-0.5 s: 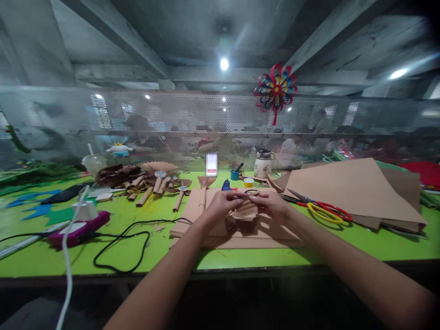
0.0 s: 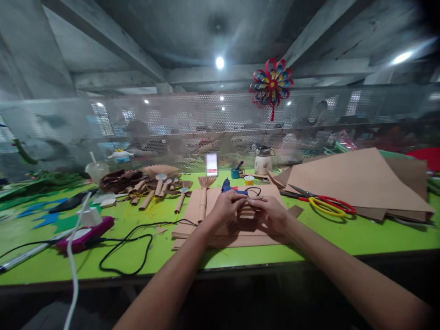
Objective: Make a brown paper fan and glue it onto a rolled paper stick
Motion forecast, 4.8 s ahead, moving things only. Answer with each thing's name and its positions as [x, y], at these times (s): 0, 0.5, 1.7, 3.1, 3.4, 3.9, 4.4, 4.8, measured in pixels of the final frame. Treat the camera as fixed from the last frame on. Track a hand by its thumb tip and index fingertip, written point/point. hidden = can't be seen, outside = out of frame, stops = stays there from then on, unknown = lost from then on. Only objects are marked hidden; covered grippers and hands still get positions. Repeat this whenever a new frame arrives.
pleated brown paper piece: [247, 210] [247, 207] [247, 207] [248, 202] [248, 205] [247, 206] [244, 206] [246, 201]
left hand: [245, 200]/[250, 199] [248, 201]/[252, 199] [250, 203]/[256, 199] [250, 204]/[252, 205] [250, 201]/[249, 212] [254, 201]/[249, 212] [248, 201]/[244, 213] [245, 200]/[245, 208]
right hand: [249, 202]/[246, 203] [252, 199]/[250, 201] [250, 199]/[249, 204] [254, 193]/[255, 200] [256, 199]/[251, 194] [257, 197]/[254, 193] [257, 197]/[257, 200] [259, 192]/[256, 191]

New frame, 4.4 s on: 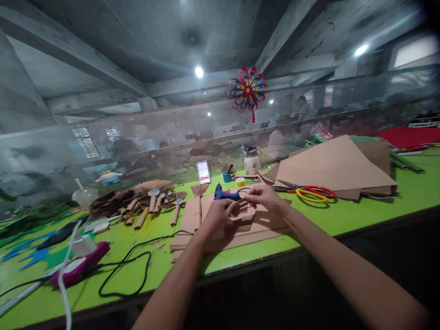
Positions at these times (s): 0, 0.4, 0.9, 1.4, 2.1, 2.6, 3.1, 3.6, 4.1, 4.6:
pleated brown paper piece: [241, 207] [242, 202] [240, 198] [240, 199] [238, 200] [240, 199] [242, 198] [240, 201] stops
left hand: [239, 203]/[237, 214] [236, 202]/[237, 210] [237, 202]/[240, 207] [240, 207]/[244, 204] [236, 205]/[240, 207] [241, 204]/[244, 209] [239, 203]/[242, 204] [240, 202]/[243, 203] [241, 203]/[244, 208] [243, 204]/[245, 211]
right hand: [245, 198]/[247, 201] [247, 193]/[245, 192] [243, 202]/[244, 178] [243, 202]/[243, 182] [242, 204]/[241, 183] [243, 202]/[243, 182] [245, 205]/[243, 184] [241, 206]/[236, 197] [240, 202]/[239, 201] [241, 201]/[241, 199]

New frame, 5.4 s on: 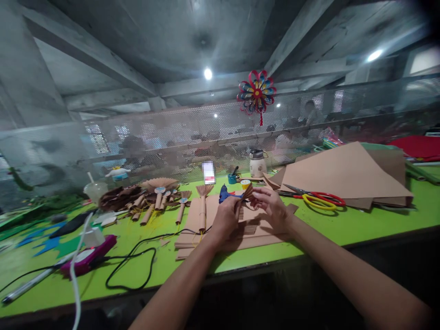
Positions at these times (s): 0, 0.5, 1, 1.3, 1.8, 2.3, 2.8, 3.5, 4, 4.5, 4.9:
pleated brown paper piece: [246, 193] [250, 193] [251, 196] [251, 197] [252, 198] [252, 198] [250, 201] [250, 201] [249, 204] [251, 196] [250, 195]
left hand: [241, 204]/[244, 205] [243, 204]/[245, 209] [245, 204]/[244, 213] [247, 206]/[246, 214] [250, 207]/[250, 214] [248, 205]/[246, 214] [246, 206]/[243, 214] [245, 207]/[246, 211] [244, 209]/[246, 211] [245, 204]/[247, 208] [246, 204]/[246, 208]
right hand: [254, 195]/[250, 191] [250, 204]/[246, 199] [246, 204]/[248, 203] [245, 205]/[247, 205] [246, 203]/[252, 205] [245, 205]/[250, 206] [242, 206]/[245, 210] [244, 206]/[244, 208] [245, 209]/[243, 212] unknown

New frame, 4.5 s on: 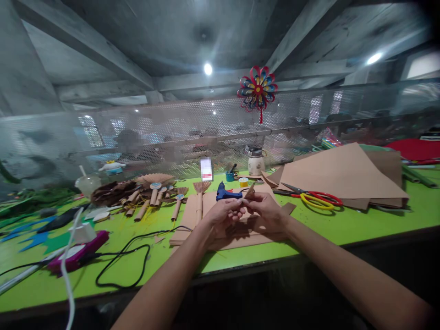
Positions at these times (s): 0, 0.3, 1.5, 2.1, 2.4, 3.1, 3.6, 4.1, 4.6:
pleated brown paper piece: hidden hidden hidden hidden [248, 222] [248, 216] [239, 199] stops
left hand: [243, 202]/[245, 206] [244, 202]/[244, 206] [247, 206]/[246, 210] [248, 207]/[247, 211] [246, 208]/[244, 215] [246, 220]/[243, 221] [240, 198]/[235, 201] [236, 199]/[240, 199] [239, 203]/[243, 206]

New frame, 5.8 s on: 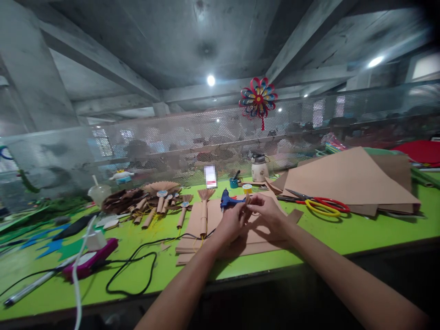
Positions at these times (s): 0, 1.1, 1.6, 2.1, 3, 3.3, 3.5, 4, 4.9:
right hand: [246, 207]/[249, 206] [247, 206]/[251, 209] [248, 205]/[250, 206] [249, 204]/[253, 208] [249, 206]/[246, 202] [249, 205]/[250, 203] [251, 200]/[252, 198] [246, 210]/[250, 215] [247, 210]/[249, 215]

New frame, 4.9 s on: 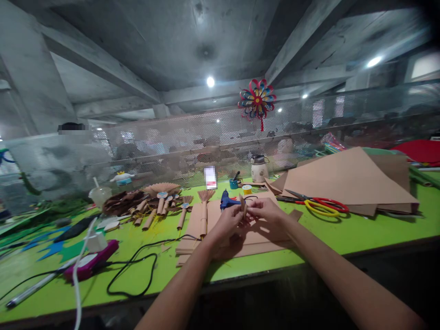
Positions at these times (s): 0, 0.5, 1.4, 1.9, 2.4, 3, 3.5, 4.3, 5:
left hand: [250, 210]/[252, 216] [251, 213]/[254, 217] [251, 216]/[253, 220] [251, 211]/[250, 221] [250, 210]/[248, 219] [246, 216]/[244, 220] [244, 215]/[241, 219] [246, 212]/[250, 219] [252, 216]/[253, 219]
right hand: [246, 211]/[248, 215] [246, 211]/[250, 216] [245, 210]/[252, 212] [245, 210]/[249, 213] [245, 210]/[247, 212] [244, 214]/[246, 216] [242, 214]/[242, 217] [249, 203]/[247, 207] [247, 205]/[250, 212]

